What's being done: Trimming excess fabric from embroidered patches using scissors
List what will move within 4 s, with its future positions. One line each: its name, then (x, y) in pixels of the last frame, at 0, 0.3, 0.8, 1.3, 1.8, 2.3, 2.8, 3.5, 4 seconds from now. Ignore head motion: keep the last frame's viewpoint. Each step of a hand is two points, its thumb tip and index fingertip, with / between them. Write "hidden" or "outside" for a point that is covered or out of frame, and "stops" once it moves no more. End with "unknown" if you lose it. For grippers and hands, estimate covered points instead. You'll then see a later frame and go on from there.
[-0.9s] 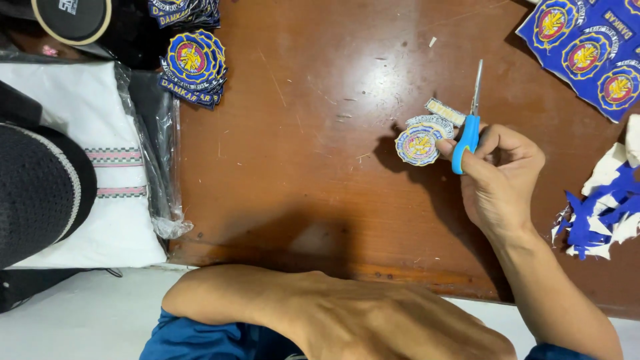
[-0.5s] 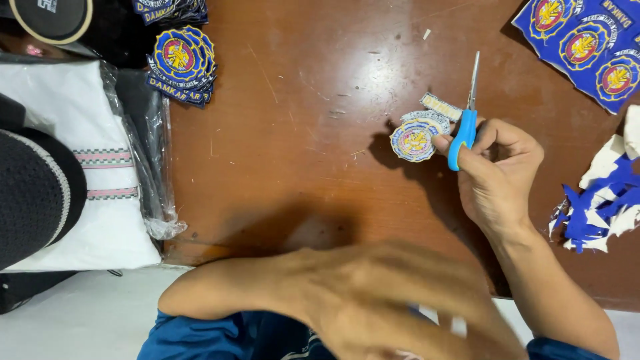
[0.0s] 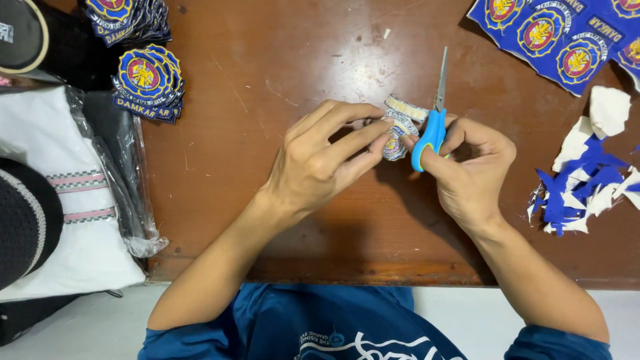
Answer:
blue-handled scissors: (437, 115) (432, 116) (436, 108) (418, 144) (394, 147) (396, 144) (447, 98) (449, 98) (440, 104)
embroidered patch with whitish backing: (401, 127) (400, 125) (394, 123) (365, 91) (362, 88) (358, 81) (407, 111) (406, 111) (404, 130)
left hand: (387, 131)/(389, 124) (387, 129)/(389, 127) (381, 135)/(384, 127) (353, 102)/(353, 97) (349, 101)/(347, 97) (341, 92)/(342, 90) (377, 122)/(379, 119) (385, 127)/(380, 100) (387, 145)/(388, 120)
right hand: (404, 140)/(445, 169) (409, 144)/(445, 166) (405, 133)/(448, 159) (412, 189)/(424, 190) (405, 180)/(407, 195) (404, 177)/(411, 195) (416, 123)/(452, 153) (420, 125)/(455, 151) (409, 134)/(453, 156)

